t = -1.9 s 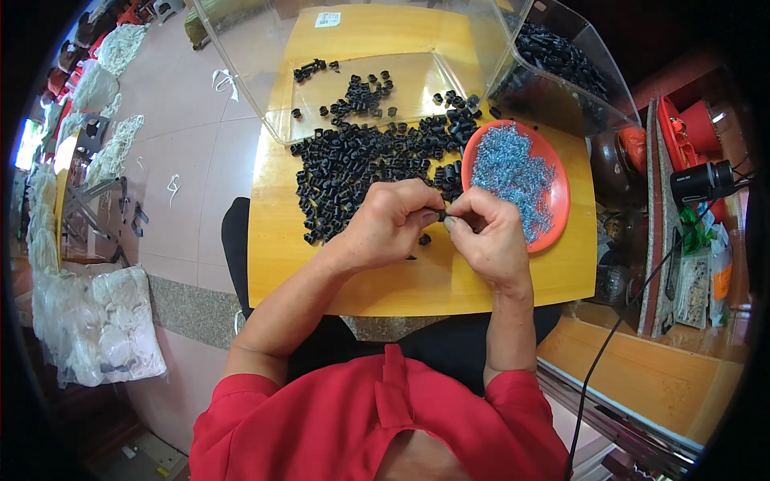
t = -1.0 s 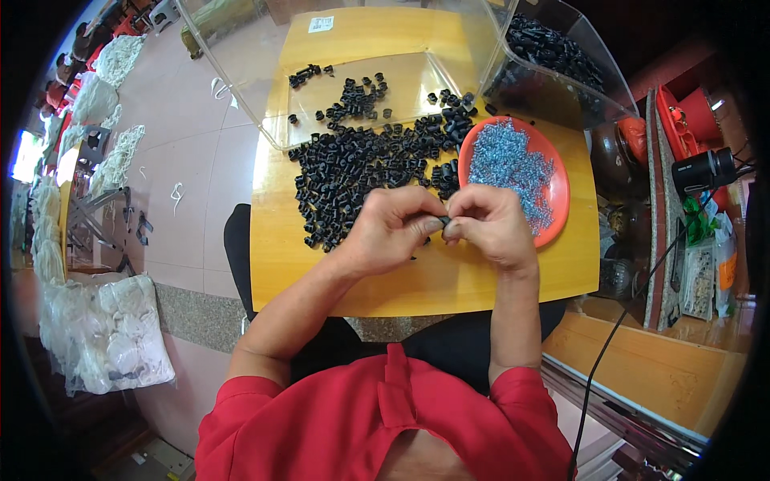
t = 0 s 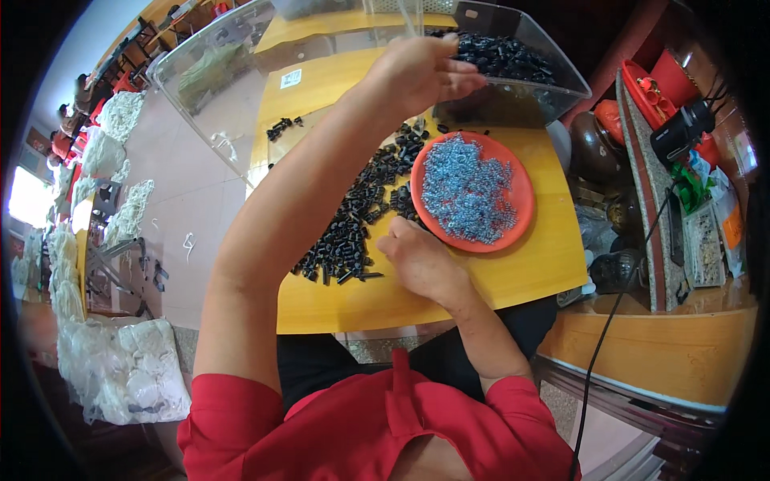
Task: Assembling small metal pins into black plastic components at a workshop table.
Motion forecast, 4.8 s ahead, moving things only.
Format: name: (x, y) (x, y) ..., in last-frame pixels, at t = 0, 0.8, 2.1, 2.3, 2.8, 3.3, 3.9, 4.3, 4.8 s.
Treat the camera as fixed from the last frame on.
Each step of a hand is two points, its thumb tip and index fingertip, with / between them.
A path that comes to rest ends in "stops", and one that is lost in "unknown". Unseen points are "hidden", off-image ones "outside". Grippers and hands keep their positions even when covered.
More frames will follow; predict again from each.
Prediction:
black plastic clip half: hidden hidden (374, 208) (373, 203) (368, 198) (372, 201) (378, 208) (389, 216) (389, 216)
left hand: (449, 44)/(459, 53) (395, 175)/(399, 166) (377, 214)/(379, 203) (373, 208)/(377, 196) (368, 202)/(372, 191) (372, 206)/(375, 195) (379, 213)/(381, 201) (389, 222)/(392, 209) (387, 223)/(392, 211)
right hand: (395, 255)/(390, 251) (401, 243)/(399, 238) (418, 216)/(411, 209) (422, 214)/(415, 210) (416, 233)/(416, 226) (456, 212)/(451, 194) (463, 200)/(456, 191) (472, 191)/(470, 182) (468, 190)/(473, 189)

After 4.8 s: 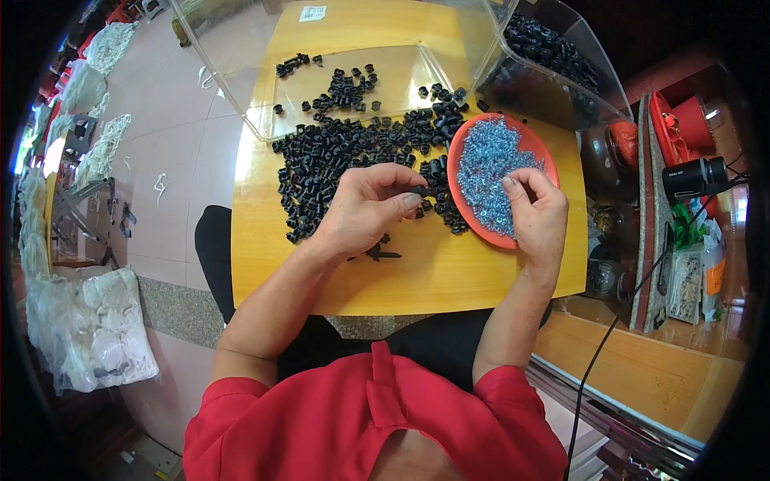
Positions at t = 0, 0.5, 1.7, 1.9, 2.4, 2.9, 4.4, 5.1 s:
black plastic clip half: (420, 192) (424, 197) (420, 192) (422, 194) (425, 198) (398, 162) (431, 206) (434, 217)
small metal spring pin: (505, 178) (494, 184) (428, 206) (427, 206) (426, 207) hidden hidden hidden
black plastic clip half: hidden hidden hidden hidden hidden (419, 223) (441, 205) (443, 219)
left hand: (418, 200)/(424, 187) (421, 204)/(428, 191) (414, 188)/(420, 177) (418, 192)/(424, 182) (421, 198)/(427, 189) (385, 159)/(392, 152) (427, 204)/(434, 200) (427, 212)/(433, 207)
right hand: (506, 181)/(510, 181) (497, 189)/(495, 182) (437, 215)/(439, 205) (437, 216)/(440, 206) (430, 211)/(435, 203) (431, 220)/(427, 213) (446, 208)/(446, 200) (442, 221)/(448, 208)

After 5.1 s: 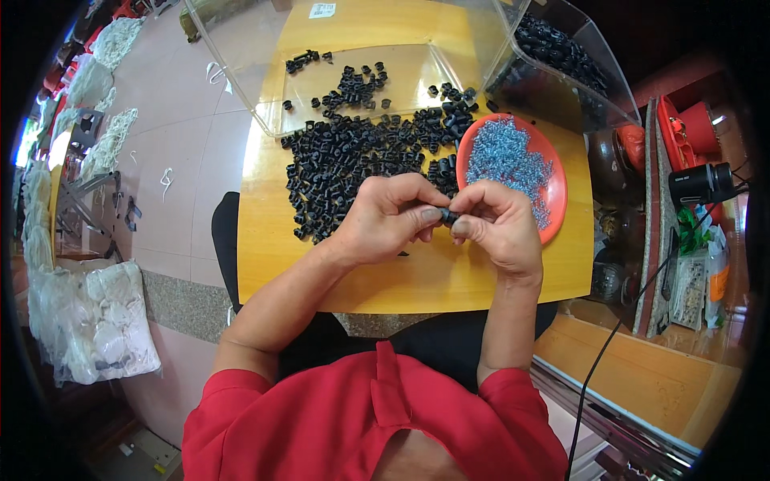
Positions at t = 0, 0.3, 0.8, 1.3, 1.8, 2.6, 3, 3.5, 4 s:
black plastic clip half: (444, 215) (446, 217) (515, 120) hidden hidden hidden hidden hidden hidden
black plastic clip half: (452, 218) (450, 217) (519, 122) hidden hidden hidden hidden hidden hidden
black plastic clip half: hidden hidden hidden hidden hidden (437, 201) (392, 152) (399, 164) (400, 164)
left hand: (437, 210)/(442, 206) (441, 214)/(449, 212) (506, 115)/(507, 123) (505, 59)/(495, 60) (406, 93)/(401, 90) (441, 211)/(445, 196) (396, 159)/(390, 146) (401, 170)/(402, 153) (399, 168)/(399, 152)
right hand: (452, 220)/(457, 207) (448, 228)/(453, 208) (505, 204)/(509, 202) (467, 208)/(468, 204) (450, 213)/(450, 208) (444, 199)/(445, 201) (452, 200)/(456, 193) (432, 216)/(433, 210) (497, 193)/(493, 176)

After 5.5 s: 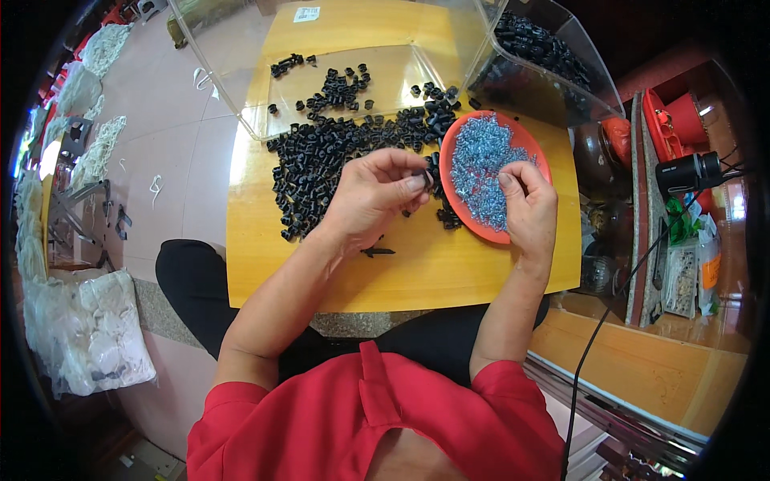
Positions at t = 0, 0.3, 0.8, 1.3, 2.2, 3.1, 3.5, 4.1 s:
black plastic clip half: (425, 178) (429, 195) (437, 205) (436, 201) (403, 162) (433, 199) (435, 204) (435, 213)
small metal spring pin: (502, 174) (467, 198) (443, 204) (441, 201) hidden hidden hidden hidden
black plastic clip half: hidden hidden hidden hidden hidden (451, 199) (447, 204) (440, 213)
left hand: (420, 182)/(423, 166) (434, 205)/(436, 181) (433, 213)/(440, 193) (430, 211)/(440, 190) (401, 165)/(405, 149) (435, 204)/(438, 192) (434, 209)/(439, 200) (425, 212)/(434, 204)
right hand: (500, 177)/(502, 173) (473, 193)/(470, 188) (451, 203)/(449, 197) (443, 201)/(447, 201) (414, 214)/(412, 206) (456, 204)/(454, 190) (451, 207)/(449, 198) (443, 214)/(447, 211)

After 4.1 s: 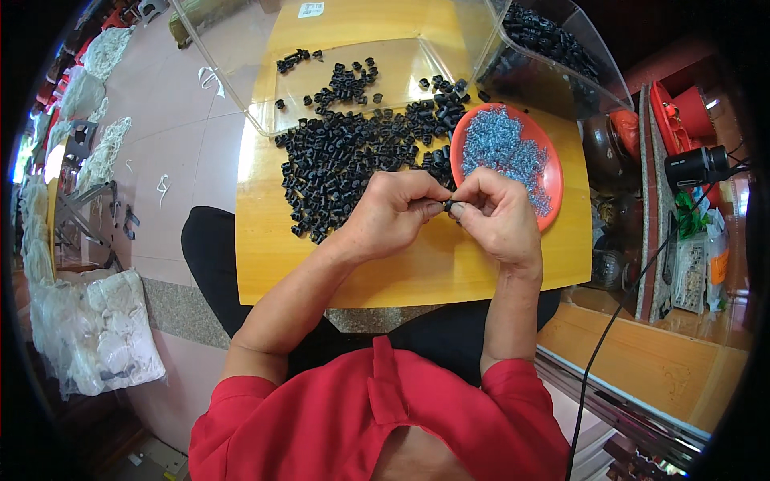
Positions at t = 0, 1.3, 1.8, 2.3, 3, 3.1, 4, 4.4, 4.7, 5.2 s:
black plastic clip half: (446, 206) (517, 88) hidden hidden hidden hidden hidden hidden hidden hidden
black plastic clip half: (451, 206) (520, 90) hidden hidden hidden hidden hidden hidden hidden hidden
black plastic clip half: hidden hidden hidden hidden hidden hidden hidden (406, 129) (408, 147) (386, 140)
left hand: (436, 205)/(445, 196) (510, 81)/(512, 91) (482, 56)/(479, 53) (432, 119)/(444, 102) (394, 118)/(409, 105) (394, 122)/(409, 109) (394, 132)/(412, 120) (397, 132)/(413, 121) (408, 156)/(416, 137) (388, 148)/(388, 127)
right hand: (454, 207)/(458, 203) (525, 187)/(526, 187) (524, 183)/(528, 184) (502, 187)/(508, 184) (485, 192)/(482, 169) (486, 189)/(482, 176) (499, 179)/(498, 173) (500, 181)/(497, 174) (499, 184)/(497, 175) (514, 183)/(515, 164)

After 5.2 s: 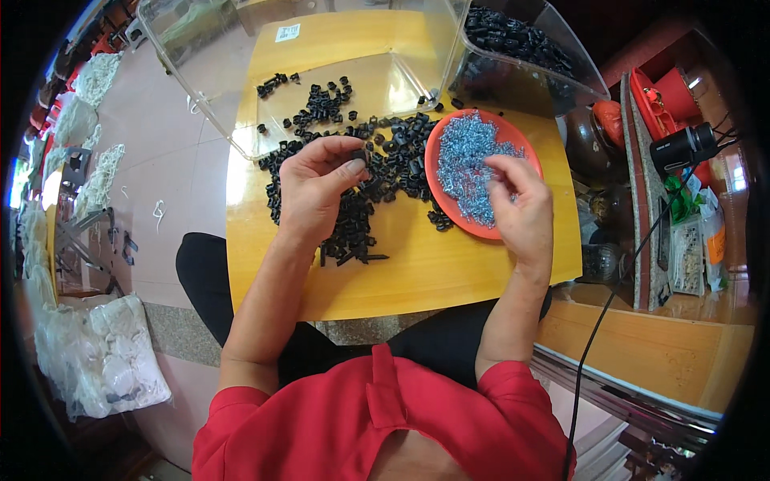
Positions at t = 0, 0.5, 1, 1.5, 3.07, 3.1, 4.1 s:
black plastic clip half: (360, 156) (369, 167) (369, 166) (364, 159) (395, 186) (393, 185) (405, 191)
small metal spring pin: hidden hidden (488, 177) (408, 216) (418, 197) (417, 196) (409, 199)
left hand: (362, 164)/(361, 144) (370, 176)/(368, 154) (369, 175)/(371, 154) (366, 166)/(366, 147) (394, 189)/(394, 171) (393, 190)/(393, 172) (401, 191)/(402, 183)
right hand: (490, 186)/(490, 168) (483, 203)/(481, 193) (492, 181)/(492, 175) (422, 208)/(421, 198) (429, 200)/(429, 195) (430, 198)/(429, 193) (417, 201)/(421, 196)

